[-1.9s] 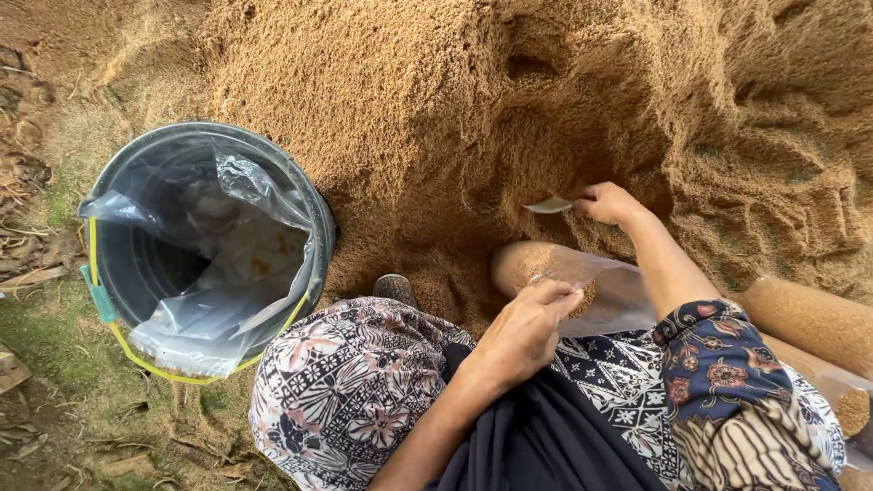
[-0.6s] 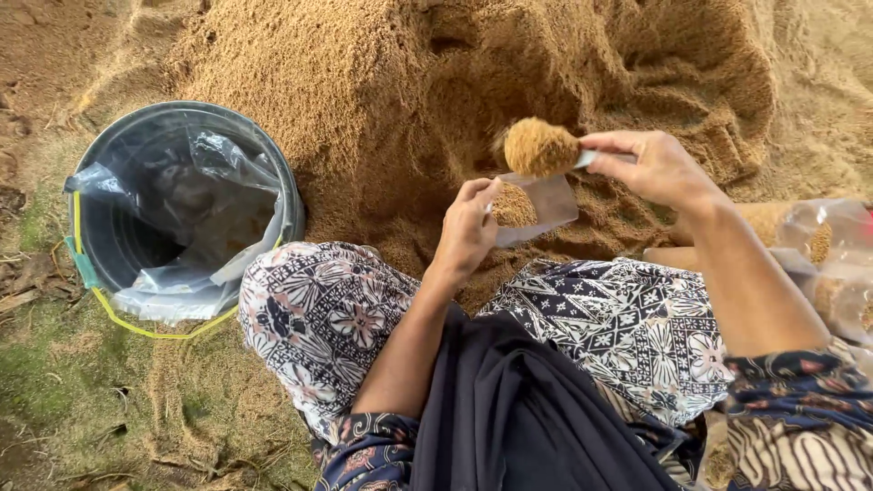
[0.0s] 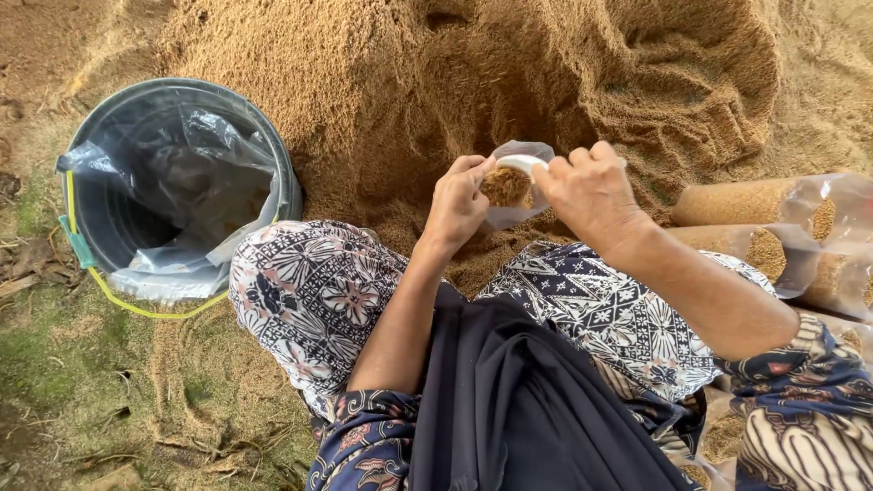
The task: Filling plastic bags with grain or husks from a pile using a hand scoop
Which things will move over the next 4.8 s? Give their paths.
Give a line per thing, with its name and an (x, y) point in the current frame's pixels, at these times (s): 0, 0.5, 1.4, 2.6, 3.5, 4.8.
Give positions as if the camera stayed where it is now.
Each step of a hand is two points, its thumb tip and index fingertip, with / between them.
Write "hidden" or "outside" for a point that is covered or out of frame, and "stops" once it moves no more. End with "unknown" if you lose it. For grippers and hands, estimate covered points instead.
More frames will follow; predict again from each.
white plastic scoop: (521, 164) (501, 205) (498, 207) (584, 131) (557, 136) (505, 211)
left hand: (477, 197)/(494, 158) (482, 199)/(500, 159) (484, 196)/(504, 154) (478, 197)/(493, 151) (472, 187)/(472, 188) (458, 188)/(453, 194)
right hand: (564, 180)/(546, 166) (524, 194)/(517, 192) (522, 195)/(520, 194) (593, 179)/(596, 154) (552, 185)/(555, 187) (548, 228)/(541, 227)

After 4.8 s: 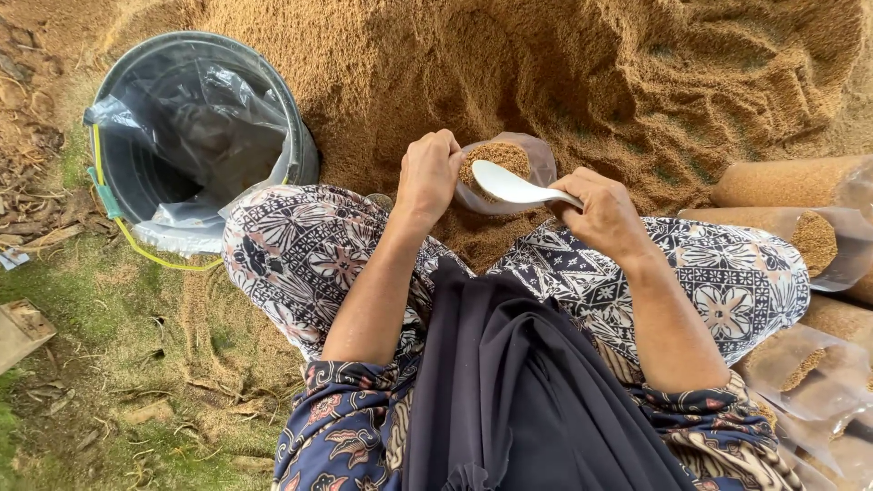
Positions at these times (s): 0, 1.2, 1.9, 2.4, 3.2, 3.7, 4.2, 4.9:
white plastic scoop: (510, 185) (575, 114) (514, 98) (502, 54) (501, 143) (630, 87) (625, 136) (620, 182)
clear plastic bag of husks: (505, 166) (504, 171) (498, 164) (500, 176) (503, 184) (508, 184) (505, 181) (500, 169)
left hand: (463, 160)/(457, 166) (456, 166)/(482, 166) (472, 173)/(489, 156) (465, 166)/(487, 149) (472, 162)/(472, 147) (472, 175)/(475, 147) (470, 172)/(473, 154) (469, 169)/(474, 147)
right hand: (554, 205)/(547, 203) (602, 129)/(598, 114) (514, 101)/(515, 89) (529, 69)/(527, 48) (572, 154)/(532, 141) (694, 112)/(668, 99) (623, 197)/(626, 200) (632, 154)/(630, 157)

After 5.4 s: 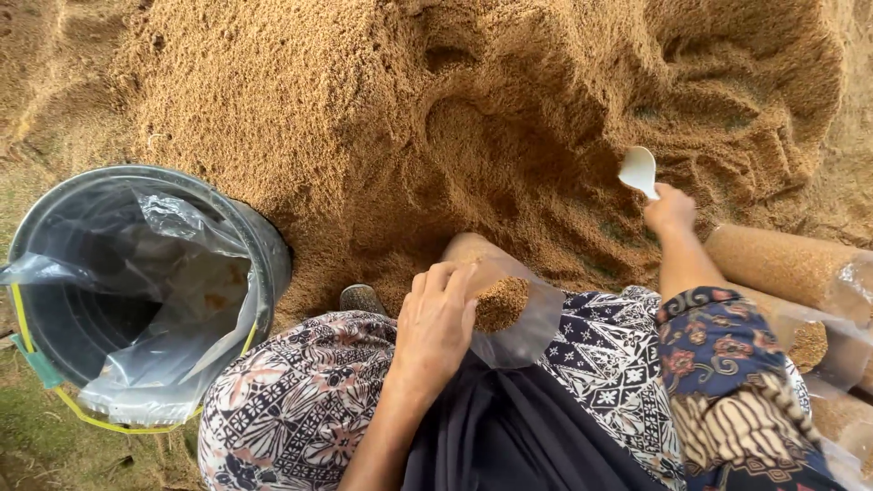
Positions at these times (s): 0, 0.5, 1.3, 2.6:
white plastic scoop: (638, 173) (545, 163) (567, 271) (485, 289)
left hand: (473, 304)/(473, 274) (474, 305)/(477, 274) (469, 292)/(461, 271) (456, 284)/(461, 288)
right hand: (647, 203)/(648, 188) (544, 177)/(546, 165) (617, 303)/(601, 270) (527, 311)/(506, 292)

